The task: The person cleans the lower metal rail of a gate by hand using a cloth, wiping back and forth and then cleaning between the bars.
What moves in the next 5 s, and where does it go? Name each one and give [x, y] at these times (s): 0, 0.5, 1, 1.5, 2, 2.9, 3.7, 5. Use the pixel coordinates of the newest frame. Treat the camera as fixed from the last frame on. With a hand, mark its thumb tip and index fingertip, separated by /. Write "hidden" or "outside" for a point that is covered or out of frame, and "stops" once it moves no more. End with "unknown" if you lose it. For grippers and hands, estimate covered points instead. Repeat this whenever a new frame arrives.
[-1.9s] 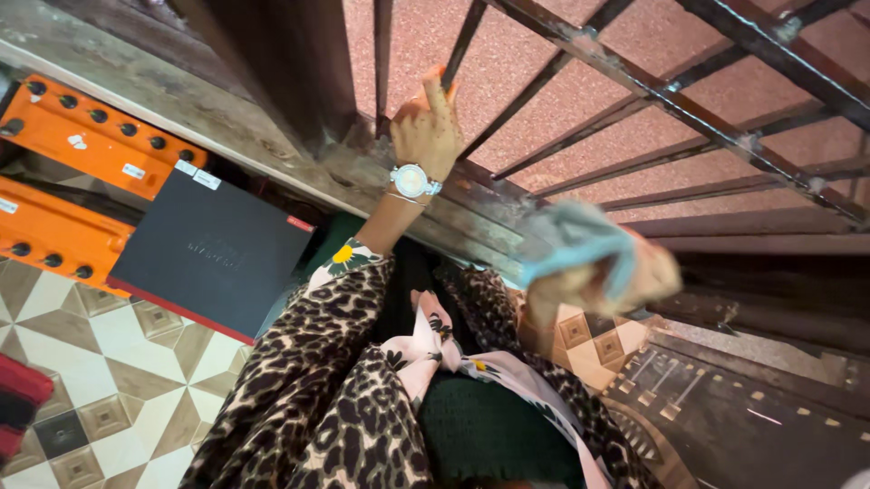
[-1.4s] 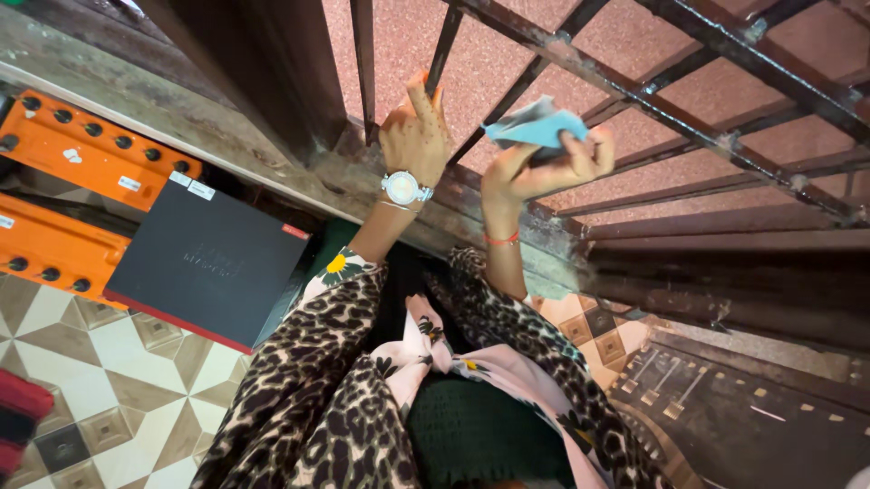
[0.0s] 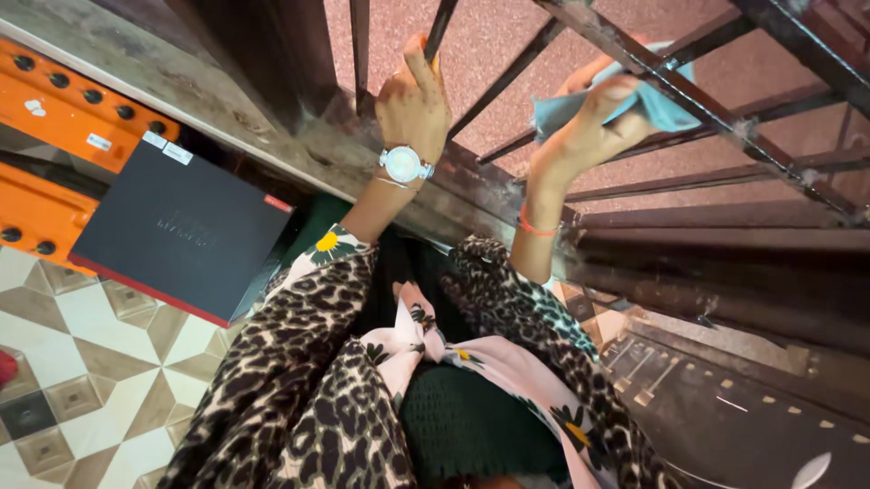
light blue cloth: [625, 98] [526, 152] [516, 159] [670, 173] [630, 181] [735, 230] [582, 218] [517, 185]
left hand: [435, 55]/[417, 30] [431, 64]/[415, 41] [435, 67]/[419, 45] [432, 70]/[416, 44] [433, 63]/[418, 43] stops
right hand: [621, 78]/[610, 55] [510, 153]/[519, 122] [502, 137]/[510, 133] [650, 164]/[668, 152] [621, 159]/[620, 141] [730, 226]/[773, 207] [589, 213]/[603, 199] [485, 205]/[489, 188]

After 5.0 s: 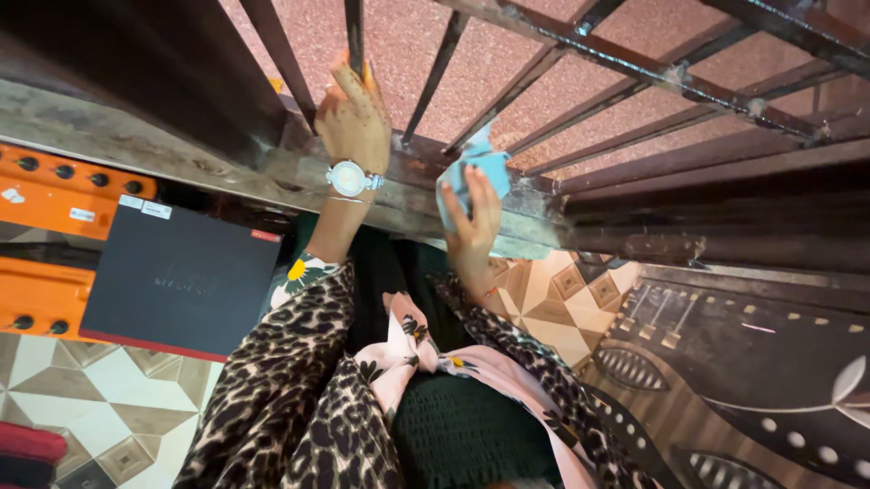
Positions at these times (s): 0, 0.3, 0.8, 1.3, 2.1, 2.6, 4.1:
light blue cloth: [476, 177] [463, 174] [408, 154] [463, 181] [534, 216] [391, 183] [414, 138]
right hand: [449, 203]/[447, 186] [444, 208]/[440, 174] [409, 189]/[397, 164] [353, 183]/[347, 162] [544, 241]/[544, 238] [376, 210]/[395, 175] [367, 198]/[377, 162]

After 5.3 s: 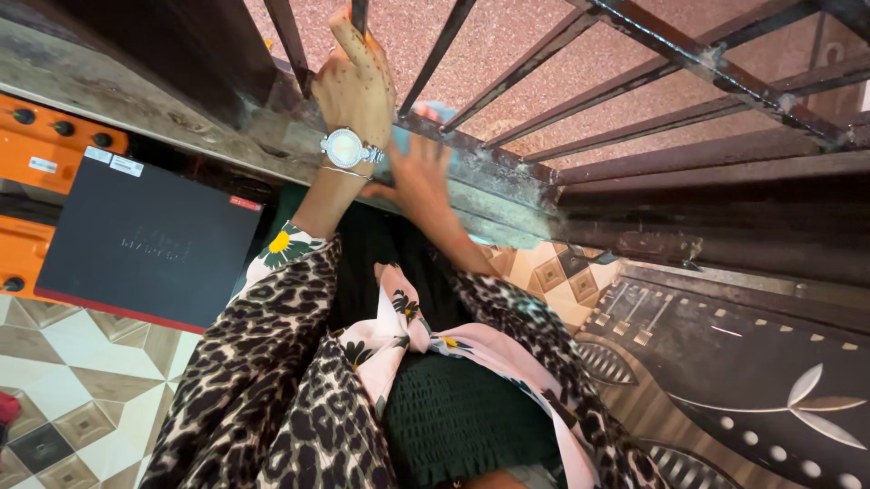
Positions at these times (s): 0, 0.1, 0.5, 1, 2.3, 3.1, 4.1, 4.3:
light blue cloth: [415, 133] [409, 132] [383, 128] [415, 157] [357, 130] [397, 159] [361, 111] [369, 133]
left hand: [370, 34]/[344, 1] [371, 32]/outside [373, 139]/[354, 103] [420, 195]/[386, 144] [372, 165]/[335, 114] [362, 175]/[375, 160] [333, 138]/[332, 121] [351, 152]/[340, 126]
right hand: [367, 194]/[388, 124] [339, 176]/[351, 108] [366, 162]/[379, 116] [393, 212]/[410, 157] [353, 206]/[365, 138] [433, 205]/[433, 194] [336, 156]/[336, 123] [351, 198]/[352, 145]

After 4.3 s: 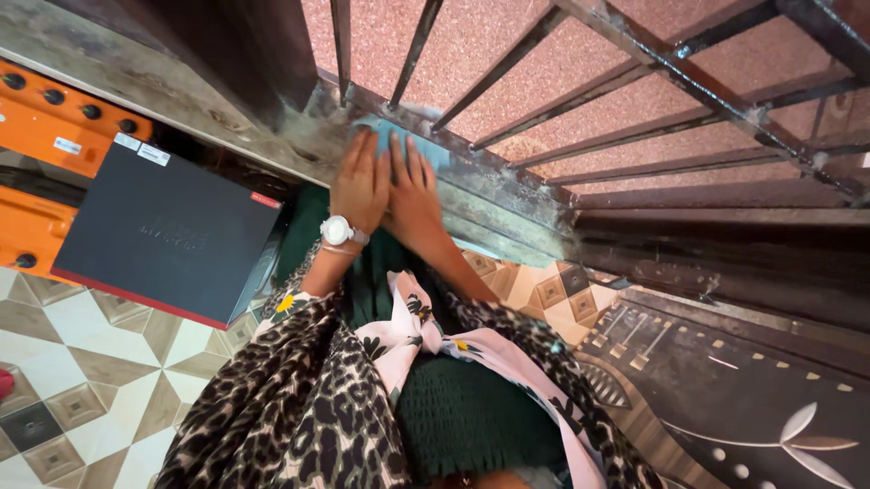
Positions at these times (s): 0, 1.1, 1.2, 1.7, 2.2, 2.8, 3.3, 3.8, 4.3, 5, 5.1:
light blue cloth: [400, 144] [409, 154] [409, 151] [461, 181] [498, 190] [514, 184] [523, 205] [503, 200] [487, 176] [444, 165] [438, 170]
left hand: [382, 160]/[373, 135] [425, 186]/[398, 136] [428, 176]/[400, 130] [465, 223]/[445, 164] [492, 221]/[480, 170] [521, 207]/[504, 177] [517, 230]/[514, 188] [496, 241]/[495, 190] [493, 198]/[477, 164] [451, 188]/[434, 147] [445, 197]/[428, 151]
right hand: [375, 204]/[382, 154] [395, 204]/[419, 147] [398, 191]/[421, 140] [435, 228]/[467, 180] [479, 218]/[503, 183] [503, 212]/[531, 179] [503, 228]/[535, 195] [481, 238]/[512, 201] [477, 206]/[500, 171] [431, 200]/[453, 152] [427, 204]/[447, 153]

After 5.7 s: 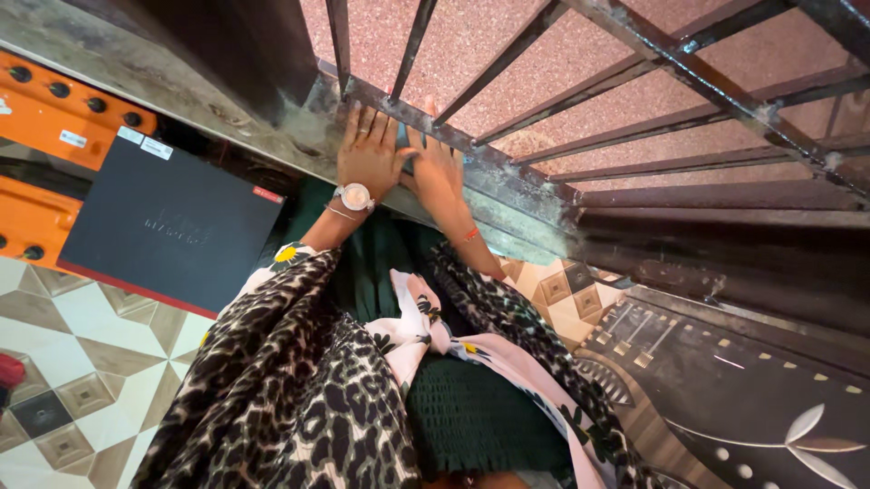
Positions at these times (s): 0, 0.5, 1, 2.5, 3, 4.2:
light blue cloth: [402, 136] [388, 148] [403, 152] [464, 181] [478, 177] [530, 203]
left hand: [417, 154]/[392, 115] [394, 175]/[372, 131] [410, 191]/[382, 142] [461, 210]/[448, 158] [492, 193]/[485, 140] [521, 232]/[527, 186]
right hand: [402, 179]/[409, 118] [380, 184]/[385, 137] [386, 204]/[400, 149] [429, 223]/[463, 169] [458, 215]/[489, 165] [500, 238]/[538, 204]

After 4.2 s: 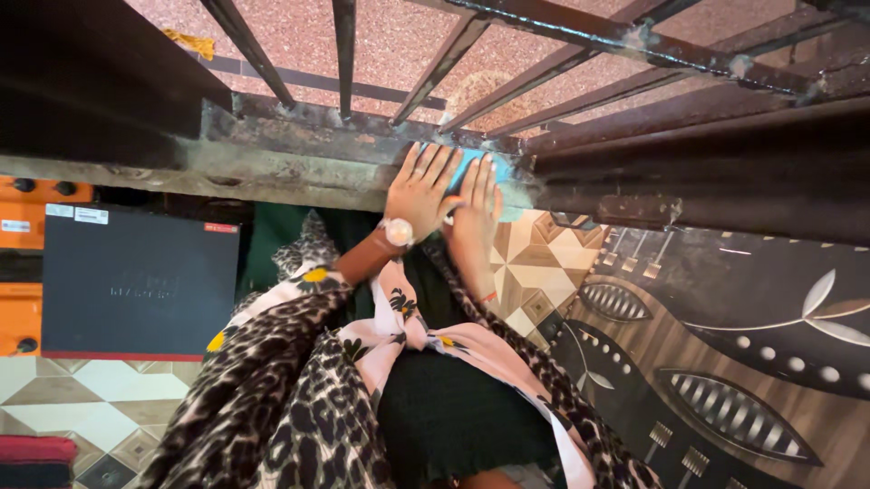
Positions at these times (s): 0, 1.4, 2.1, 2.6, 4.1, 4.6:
light blue cloth: [469, 167] [287, 145] [425, 168] [393, 164] [384, 162] [284, 155]
left hand: [465, 200]/[458, 152] [308, 160]/[267, 123] [435, 194]/[412, 150] [406, 190]/[380, 149] [405, 201]/[374, 146] [327, 186]/[275, 136]
right hand: [453, 210]/[479, 165] [305, 189]/[296, 105] [420, 205]/[435, 166] [392, 202]/[398, 144] [394, 193]/[393, 143] [311, 184]/[297, 131]

